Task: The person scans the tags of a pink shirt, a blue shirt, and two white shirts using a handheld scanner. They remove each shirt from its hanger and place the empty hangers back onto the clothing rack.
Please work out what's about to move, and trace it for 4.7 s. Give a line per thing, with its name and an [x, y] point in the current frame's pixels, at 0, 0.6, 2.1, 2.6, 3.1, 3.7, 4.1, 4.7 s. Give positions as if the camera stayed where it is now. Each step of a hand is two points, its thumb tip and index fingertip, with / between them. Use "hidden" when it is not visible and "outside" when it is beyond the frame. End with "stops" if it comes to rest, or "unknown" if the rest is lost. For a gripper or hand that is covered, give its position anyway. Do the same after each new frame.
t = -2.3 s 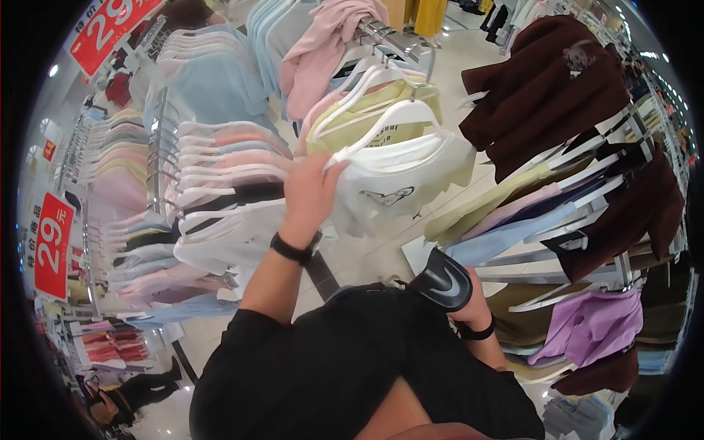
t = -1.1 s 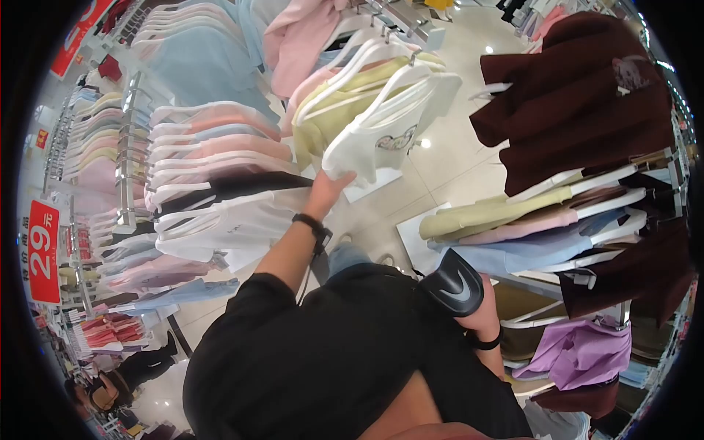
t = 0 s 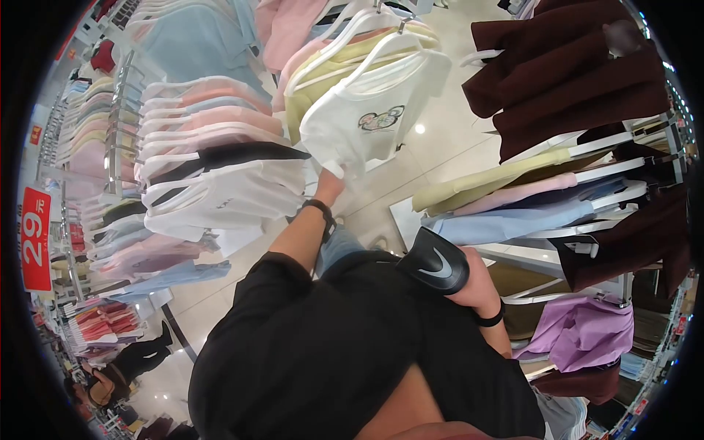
black handheld barcode scanner: [436, 263] [422, 253] [417, 234] [428, 215] [435, 210] [425, 249] [425, 257] [421, 256]
white T-shirt with colorful mouse print: [374, 114] [362, 141] [382, 152] [373, 158] [402, 137] [376, 124] [381, 135] [381, 133]
left hand: [345, 166]/[339, 162] [337, 215]/[331, 200] [363, 181]/[382, 182] [346, 197]/[330, 182] [385, 213]/[385, 211] [343, 175]/[353, 173] [329, 168]/[347, 171] [338, 166]/[351, 176]
right hand: [432, 286]/[430, 257] [422, 274]/[427, 254] [412, 259]/[410, 225] [416, 240]/[417, 210] [421, 237]/[426, 214] [420, 277]/[423, 254] [419, 287]/[420, 261] [419, 283]/[422, 273]

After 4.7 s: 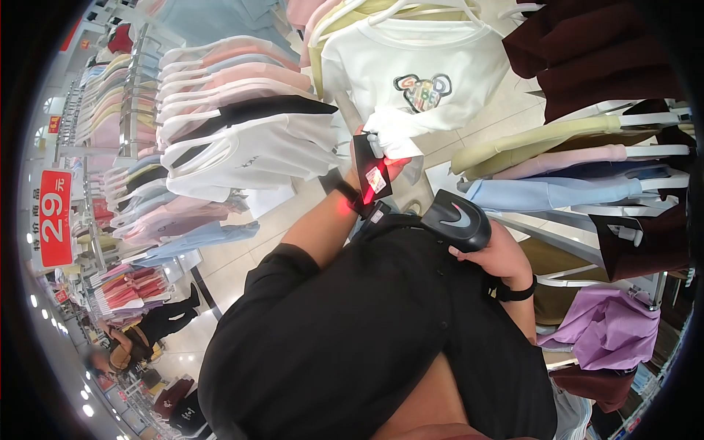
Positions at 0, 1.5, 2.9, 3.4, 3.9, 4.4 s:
black handheld barcode scanner: [456, 221] [468, 220] [467, 189] [473, 173] [483, 176] [502, 193]
left hand: [369, 120]/[383, 130] [364, 119]/[389, 112] [369, 5]/[366, 6] outside outside unknown
right hand: [452, 251]/[456, 239] [460, 251]/[460, 233] [457, 215]/[465, 189] [458, 201]/[474, 170] [468, 200]/[485, 173] [482, 220]/[497, 184]

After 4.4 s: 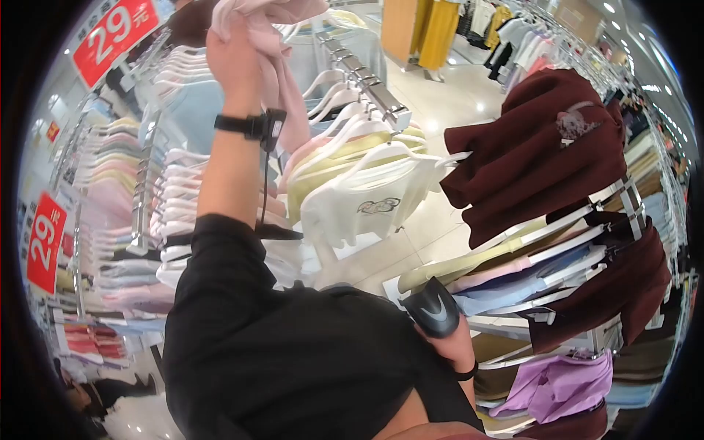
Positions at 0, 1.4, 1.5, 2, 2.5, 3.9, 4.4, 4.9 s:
black handheld barcode scanner: [431, 308] [267, 372] [257, 379] [246, 334] [252, 339] [266, 368] [275, 341] [326, 303]
pink shirt: [273, 49] [234, 350] [224, 357] [183, 346] [195, 347] [250, 357] [227, 344] [246, 305]
left hand: [234, 16]/[238, 15] [242, 376]/[238, 333] [234, 378]/[236, 343] [164, 346]/[169, 340] [184, 364]/[185, 355] [249, 358]/[246, 338] [201, 344]/[209, 344] [244, 287]/[246, 292]
right hand: [416, 329]/[428, 301] [269, 386]/[259, 363] [260, 393]/[247, 368] [248, 352]/[241, 327] [254, 357]/[241, 321] [268, 384]/[250, 356] [282, 351]/[264, 319] [325, 326]/[324, 304]

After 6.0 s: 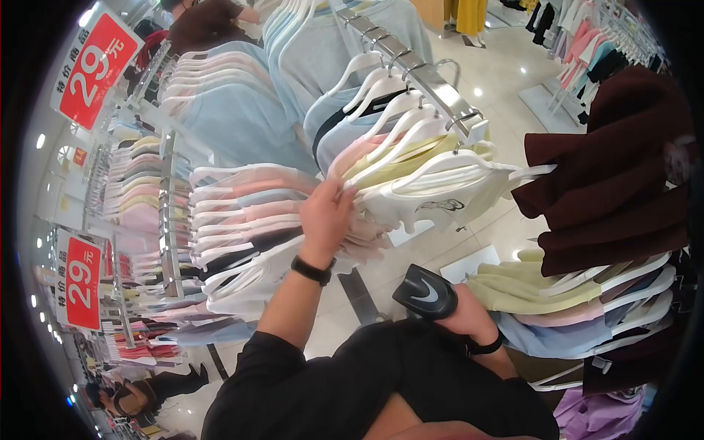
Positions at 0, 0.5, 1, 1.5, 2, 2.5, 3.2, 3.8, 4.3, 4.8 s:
black handheld barcode scanner: [426, 293] [422, 295] [398, 317] [354, 365] [310, 399] [326, 404] [380, 379] [390, 380] [385, 390] [382, 388]
pink shirt: [363, 236] [362, 251] [338, 300] [287, 378] [242, 411] [247, 409] [249, 387] [218, 394] [204, 401] [201, 403]
white plastic hanger: [405, 150] [382, 183] [325, 255] [268, 353] [227, 414] [232, 405] [288, 353] [297, 349] [294, 358] [293, 360]
left hand: [353, 192]/[344, 189] [344, 221]/[337, 215] [324, 292]/[322, 286] [277, 373]/[274, 368] [234, 407]/[232, 404] [238, 394]/[229, 386] [242, 384]/[240, 378] [198, 383]/[199, 379] [188, 392]/[187, 387] [184, 390]/[184, 387]
right hand: [425, 316]/[424, 295] [423, 318]/[421, 297] [396, 337]/[394, 313] [351, 380]/[344, 352] [310, 412]/[299, 385] [322, 409]/[318, 395] [371, 388]/[367, 364] [380, 387]/[375, 365] [372, 401]/[372, 365] [369, 400]/[365, 360]

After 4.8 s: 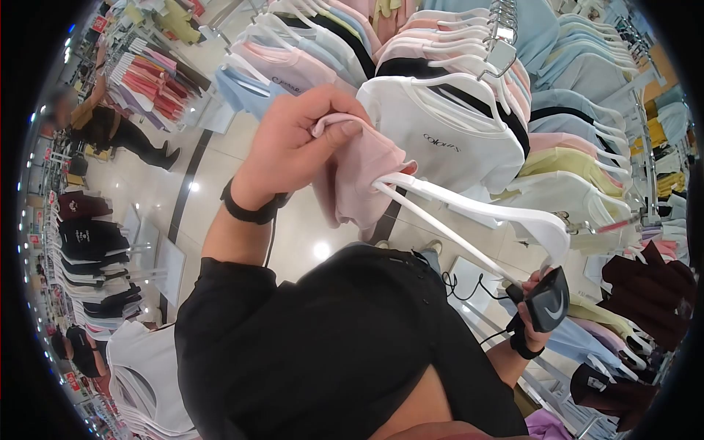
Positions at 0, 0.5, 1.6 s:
black handheld barcode scanner: [547, 300] [547, 297] [511, 301]
pink shirt: [361, 170] [379, 184] [422, 230]
white plastic hanger: [486, 222] [498, 214] [462, 236]
left hand: [355, 125]/[361, 122] [370, 149]/[378, 143] [414, 229]/[422, 210]
right hand: [518, 308]/[543, 269] [512, 306]/[525, 280] [487, 301]/[493, 289]

